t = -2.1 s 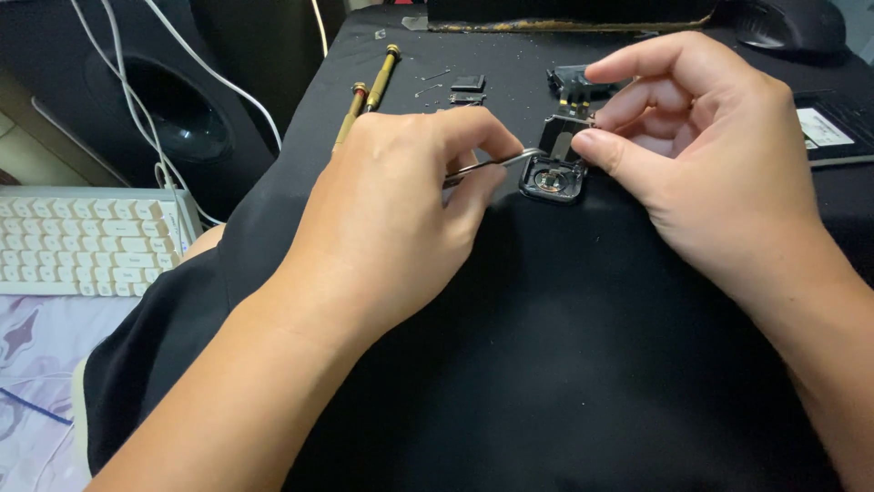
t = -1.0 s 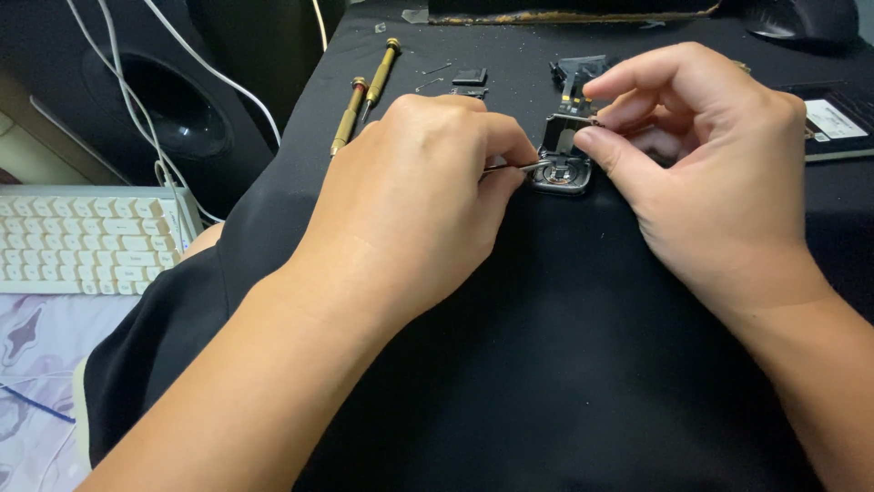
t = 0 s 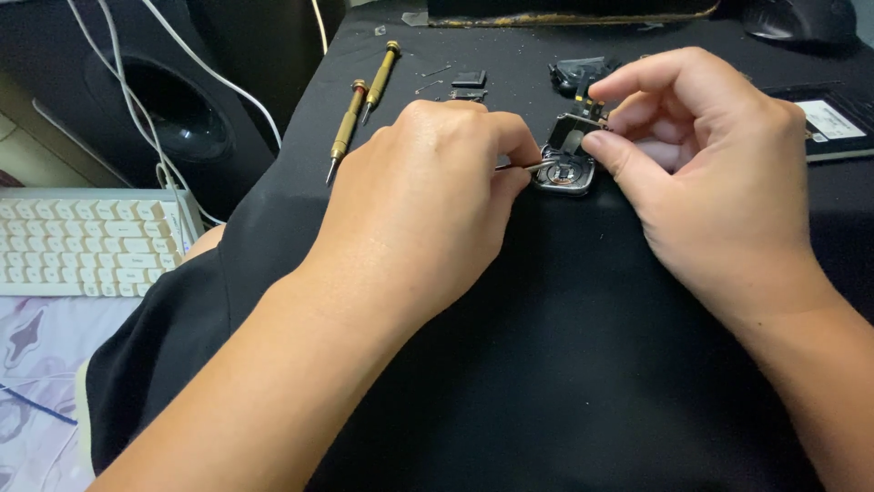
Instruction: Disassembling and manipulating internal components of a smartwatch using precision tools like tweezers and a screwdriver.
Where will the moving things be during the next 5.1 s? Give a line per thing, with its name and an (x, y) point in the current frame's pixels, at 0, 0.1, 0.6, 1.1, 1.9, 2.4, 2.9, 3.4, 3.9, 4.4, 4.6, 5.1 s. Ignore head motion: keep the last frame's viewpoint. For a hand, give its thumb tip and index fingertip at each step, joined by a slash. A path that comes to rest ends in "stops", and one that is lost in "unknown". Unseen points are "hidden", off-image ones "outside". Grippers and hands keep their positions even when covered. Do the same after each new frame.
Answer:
curved metal tweezers: (511, 167) (512, 167) (511, 168) (511, 168) (521, 165) (544, 167) (547, 165) (546, 165) (539, 165) (550, 163) (548, 161) (539, 164)
right hand: (585, 142)/(600, 93) (585, 143)/(600, 94) (587, 141)/(599, 89) (588, 141)/(598, 93) (597, 142)/(604, 83) (593, 145)/(594, 90) (598, 141)/(604, 84) (600, 141)/(606, 84) (601, 137)/(613, 77) (602, 136)/(614, 73) (603, 137)/(615, 74) (610, 136)/(618, 74)

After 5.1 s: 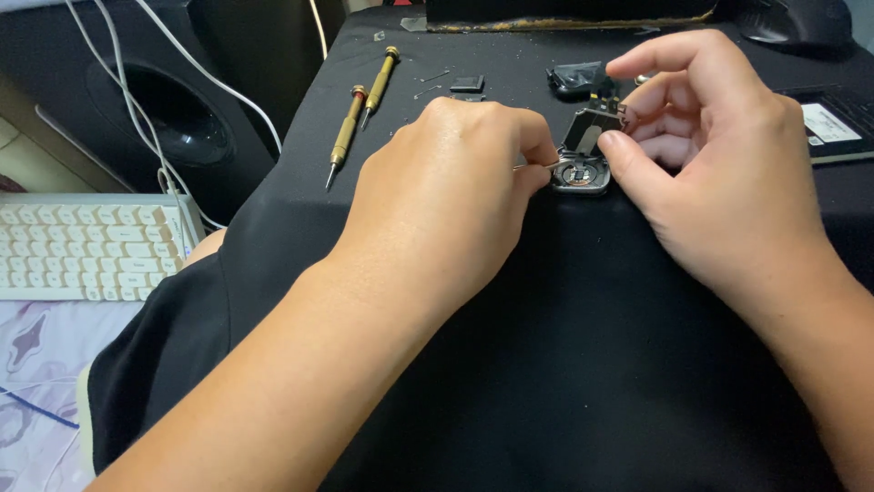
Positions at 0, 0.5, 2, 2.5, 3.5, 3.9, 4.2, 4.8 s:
right hand: (610, 139)/(618, 78) (609, 138)/(617, 74) (606, 138)/(612, 78) (607, 143)/(607, 85) (574, 199)/(588, 162) (574, 195)/(588, 175) stops

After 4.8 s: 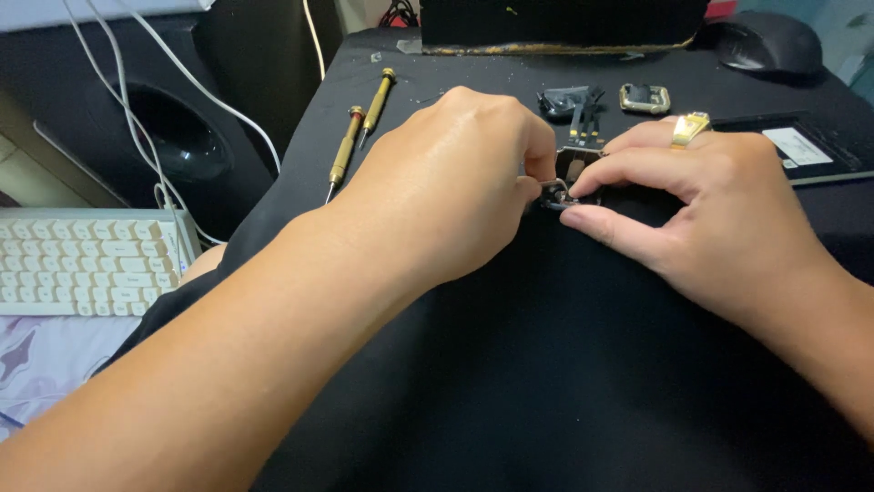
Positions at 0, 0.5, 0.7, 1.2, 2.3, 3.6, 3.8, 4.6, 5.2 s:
curved metal tweezers: (545, 182) (546, 186) (548, 189) (477, 124) (411, 128) (423, 133) (420, 134) (426, 133) (410, 140)
left hand: (515, 178)/(535, 196) (517, 180)/(533, 200) (515, 181)/(534, 200) (475, 131)/(481, 138) (398, 126)/(400, 144) (402, 142)/(407, 143) (400, 146)/(408, 146) (409, 142)/(409, 140) (404, 150)/(405, 156)
right hand: (565, 215)/(580, 198) (565, 222)/(579, 204) (564, 221)/(581, 205) (569, 214)/(578, 197) (556, 213)/(562, 168) (554, 221)/(570, 163) (553, 223)/(570, 163) (553, 221)/(569, 163) (532, 219)/(563, 157)

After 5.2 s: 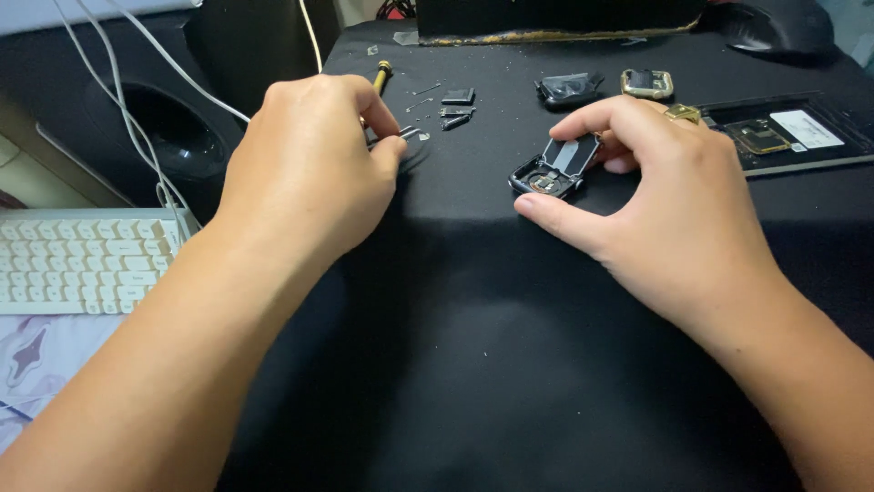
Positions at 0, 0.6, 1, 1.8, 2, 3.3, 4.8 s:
curved metal tweezers: (400, 134) (392, 135) (393, 133) (399, 125) (408, 135) (486, 167) (472, 183)
tiny metal plate: (423, 137) (423, 137) (423, 137) (432, 122) (446, 131) (530, 164) (532, 186)
left hand: (394, 144)/(395, 150) (384, 134)/(384, 162) (384, 133)/(381, 159) (393, 130)/(394, 160) (395, 141)/(404, 170) (475, 168)/(484, 198) (494, 183)/(487, 196)
right hand: (525, 211)/(556, 147) (447, 178)/(476, 118) (406, 177)/(430, 142) (603, 217)/(539, 74) (582, 207)/(515, 107) (536, 228)/(557, 156) (531, 226)/(556, 164)

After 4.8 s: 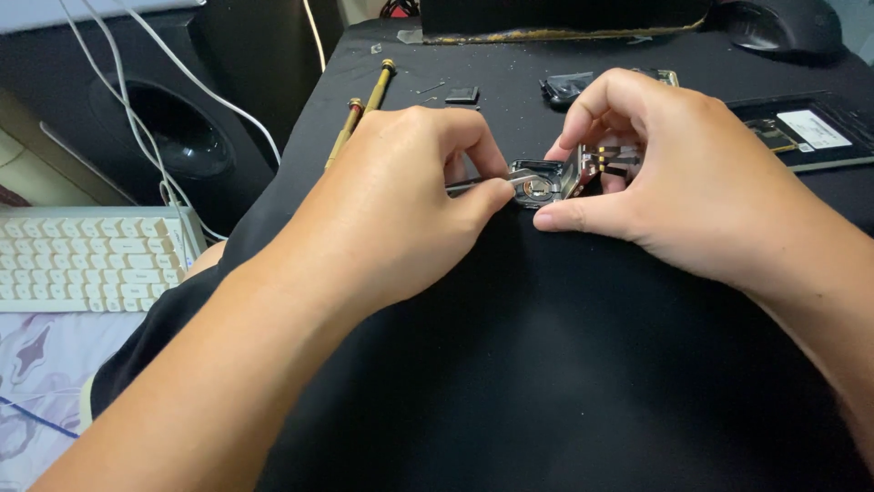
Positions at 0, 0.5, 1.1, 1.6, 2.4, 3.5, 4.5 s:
curved metal tweezers: (481, 182) (477, 183) (475, 185) (471, 192) (477, 174) (502, 141) (540, 130)
left hand: (503, 181)/(496, 195) (498, 192)/(492, 198) (495, 194)/(493, 198) (492, 196)/(492, 208) (488, 179)/(485, 189) (559, 173)/(495, 182) (542, 154)/(534, 123)
right hand: (539, 225)/(565, 163) (545, 225)/(569, 158) (546, 227)/(569, 157) (547, 226)/(566, 156) (546, 225)/(563, 134) (541, 220)/(580, 139) (534, 212)/(585, 129)

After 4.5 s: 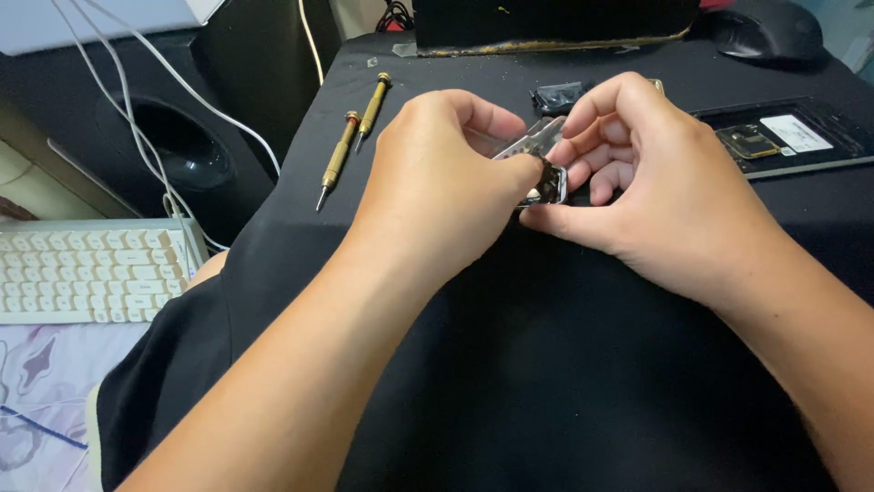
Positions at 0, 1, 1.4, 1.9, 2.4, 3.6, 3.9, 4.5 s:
curved metal tweezers: (526, 144) (496, 153) (499, 146) (510, 143) (514, 151) (441, 110) stops
opened smartwatch with circuit board: (546, 184) (534, 181) (538, 183) (537, 181) (541, 182) (530, 180) stops
left hand: (528, 167)/(520, 136) (503, 179)/(497, 141) (515, 170)/(509, 167) (502, 174)/(509, 166) (517, 181)/(513, 181) (478, 134)/(472, 166) (467, 146)/(446, 173) (464, 149)/(433, 170)
right hand: (523, 222)/(569, 142) (539, 213)/(589, 144) (540, 212)/(589, 142) (539, 213)/(591, 145) (538, 210)/(592, 145) (540, 205)/(525, 190) (550, 196)/(526, 195) (515, 208)/(525, 188)

